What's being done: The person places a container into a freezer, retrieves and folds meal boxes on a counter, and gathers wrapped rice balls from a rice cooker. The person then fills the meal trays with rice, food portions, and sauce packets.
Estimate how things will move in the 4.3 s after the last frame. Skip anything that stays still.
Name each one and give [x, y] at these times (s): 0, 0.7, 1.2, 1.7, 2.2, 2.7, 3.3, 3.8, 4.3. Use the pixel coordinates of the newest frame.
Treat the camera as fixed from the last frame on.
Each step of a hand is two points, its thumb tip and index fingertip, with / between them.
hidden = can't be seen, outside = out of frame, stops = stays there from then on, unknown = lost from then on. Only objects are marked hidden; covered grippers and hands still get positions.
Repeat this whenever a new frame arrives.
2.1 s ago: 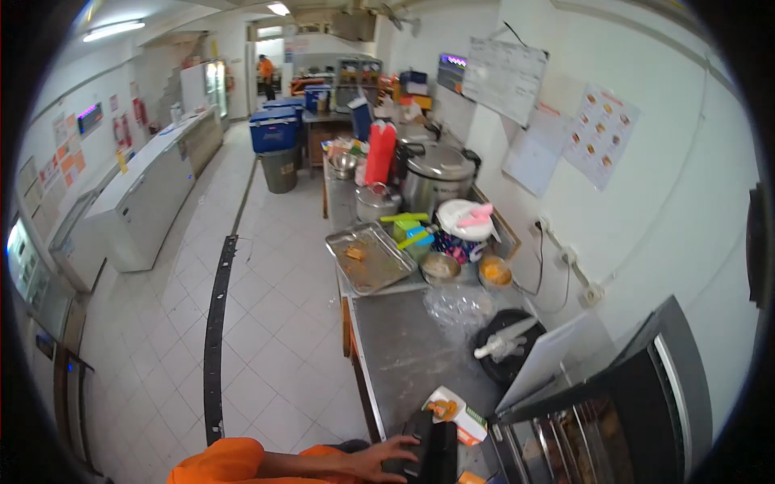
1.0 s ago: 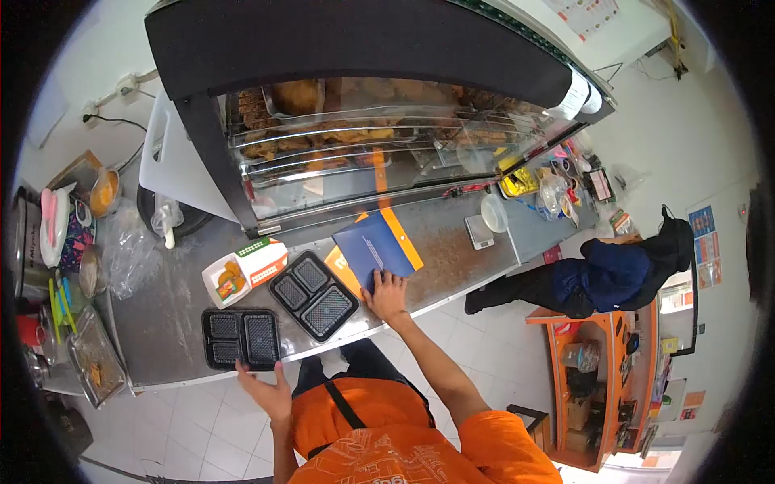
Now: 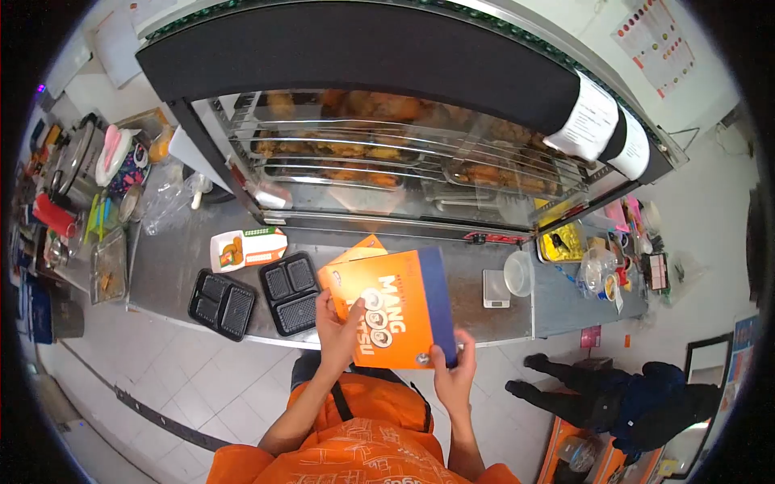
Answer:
black compartment tray: [222, 304] [222, 304] [222, 304] [222, 304] [222, 304] [222, 304] [212, 302] [160, 292] [183, 297]
orange and blue meal box: [387, 309] [346, 296] [367, 285] [335, 339] [352, 314] [225, 381] [119, 326] [156, 268] [174, 281]
left hand: [360, 302]/[346, 285] [350, 328]/[352, 301] [317, 330]/[311, 289] [298, 367]/[304, 328] [295, 298]/[300, 294] [202, 421]/[191, 397] [137, 358]/[104, 332] [163, 315]/[141, 287] [163, 315]/[161, 300]
right hand: [436, 349]/[448, 332] [355, 352]/[385, 305] [365, 342]/[357, 324] [341, 408]/[344, 399] [382, 362]/[386, 361] [279, 391]/[268, 367] [215, 310]/[219, 289] [164, 298]/[161, 283] [187, 308]/[182, 290]

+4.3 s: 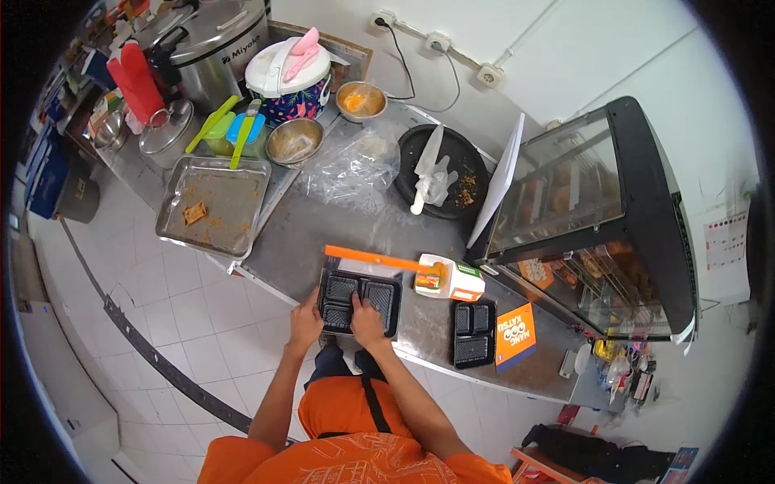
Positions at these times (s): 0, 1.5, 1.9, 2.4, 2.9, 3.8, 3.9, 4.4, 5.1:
orange and blue meal box: [364, 284] [353, 271] stops
orange and blue meal box: [515, 335] [539, 346] [556, 356] [548, 385] [553, 392] [536, 386] [537, 386] [502, 382] [434, 378]
left hand: [317, 311]/[316, 291] [551, 360]/[553, 340] [549, 401]/[565, 382] [567, 407]/[580, 384] [574, 412]/[581, 390] [548, 372]/[543, 367] [548, 372]/[539, 372] [516, 367]/[522, 348] [454, 428]/[438, 395]
right hand: [356, 315]/[356, 292] [544, 379]/[543, 375] [569, 381]/[561, 372] [584, 401]/[571, 390] [580, 410]/[573, 403] [586, 396]/[585, 397] [577, 385]/[588, 391] [533, 396]/[542, 385] [504, 344]/[514, 331]

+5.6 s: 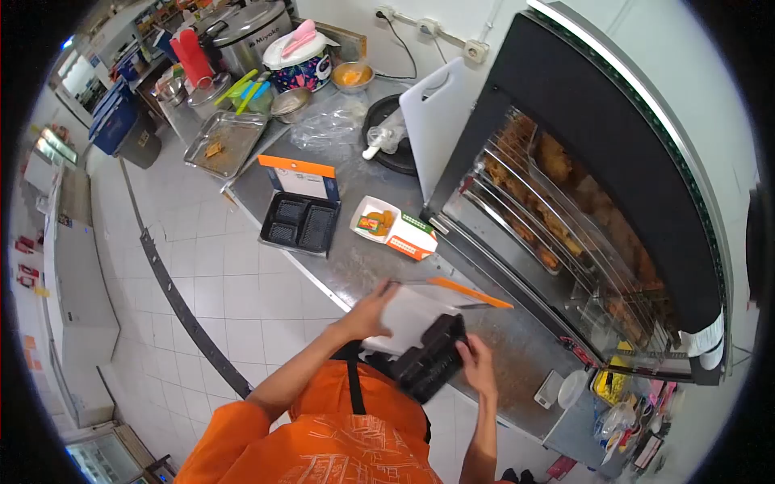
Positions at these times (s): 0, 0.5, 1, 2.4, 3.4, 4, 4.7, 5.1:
black compartment tray: [430, 358] [435, 336] [453, 321] [455, 318] [455, 318] [455, 318] [458, 366] [453, 328]
orange and blue meal box: [424, 311] [452, 317] [463, 297] [469, 288] [479, 303] [474, 298] [457, 307] [478, 298]
left hand: [387, 335]/[397, 285] [404, 312]/[417, 290] [408, 315]/[417, 295] [464, 262]/[456, 232] [451, 277]/[459, 264] [429, 307]/[424, 282] [405, 314]/[412, 301] [402, 317]/[410, 305]
right hand: [458, 342]/[456, 339] [464, 336]/[465, 320] [430, 341]/[432, 322] [503, 293]/[512, 298] [518, 317]/[532, 308] [476, 340]/[486, 337] [463, 371]/[459, 361] [456, 325]/[451, 325]

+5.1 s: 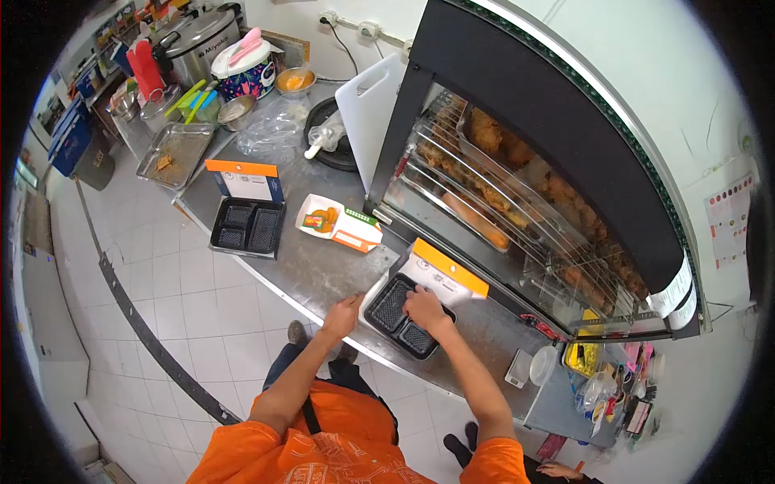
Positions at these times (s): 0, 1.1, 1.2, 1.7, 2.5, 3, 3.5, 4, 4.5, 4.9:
black compartment tray: [247, 226] [247, 226] [247, 226] [247, 226] [246, 228] [228, 225] [248, 228] [244, 215] [252, 219] [252, 219]
black compartment tray: [408, 316] [394, 304] [403, 308] [410, 317] stops
orange and blue meal box: [248, 200] [248, 200] [248, 200] [248, 200] [249, 207] [244, 203] [254, 204] [254, 198] [249, 190] [258, 184]
orange and blue meal box: [430, 284] [408, 280] [414, 284] [429, 299] stops
left hand: [355, 309]/[362, 297] [361, 295]/[357, 283] [368, 301]/[365, 290] [332, 290]/[332, 281] [209, 218]/[213, 214] [211, 216]/[210, 202] [219, 201]/[221, 201] [219, 204]/[221, 204] [239, 172]/[228, 151] [244, 163]/[237, 144]
right hand: [410, 312]/[406, 313] [428, 318]/[429, 323] [433, 326]/[438, 327] [487, 338]/[491, 336] [239, 231]/[250, 223] [225, 226]/[235, 218] [247, 222]/[248, 224] [262, 224]/[265, 212] [275, 198]/[295, 196] [281, 191]/[296, 184]

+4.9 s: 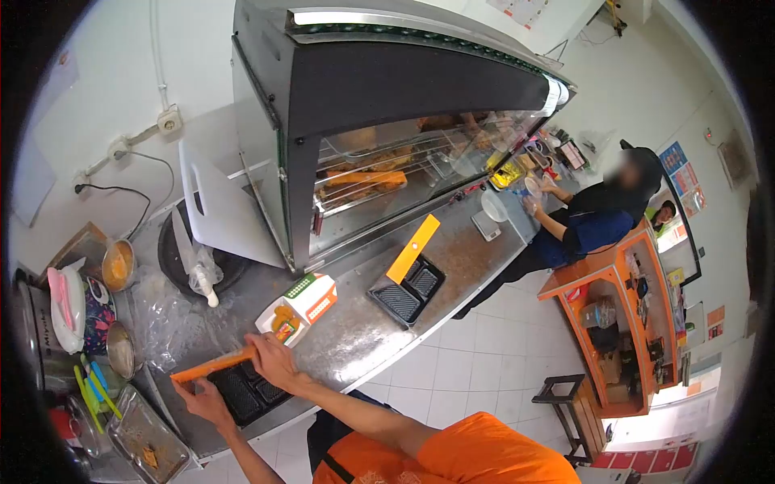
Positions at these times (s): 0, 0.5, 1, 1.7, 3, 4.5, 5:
left hand: [195, 377]/[171, 375] [193, 394]/[190, 388] [194, 397]/[190, 387] outside unknown
right hand: [250, 353]/[250, 335] [247, 349]/[249, 326] [260, 354]/[249, 342] [285, 424]/[282, 421] unknown

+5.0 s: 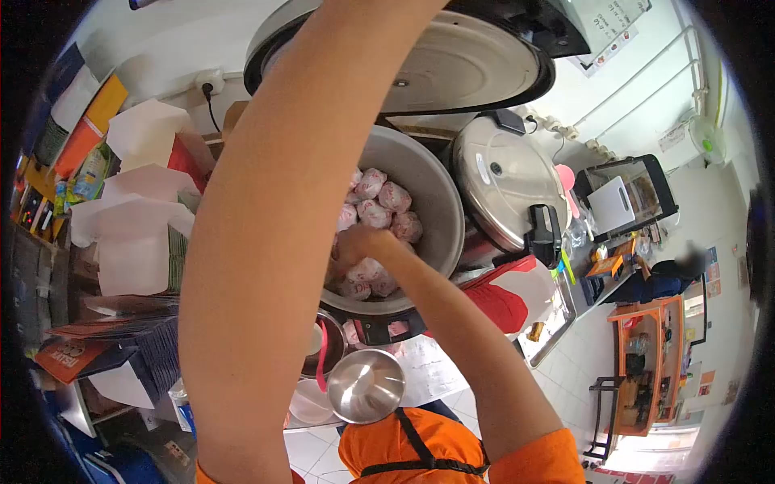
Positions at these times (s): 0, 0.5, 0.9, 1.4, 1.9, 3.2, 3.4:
large rice cooker lid: hidden [406, 65] [474, 190] [580, 276] hidden hidden hidden
paper-wrapped rice ball: hidden [348, 271] [508, 406] [585, 398] [601, 318] [619, 280] [620, 279]
paper-wrapped rice ball: hidden hidden [530, 396] [581, 423] [610, 342] [625, 282] [625, 271]

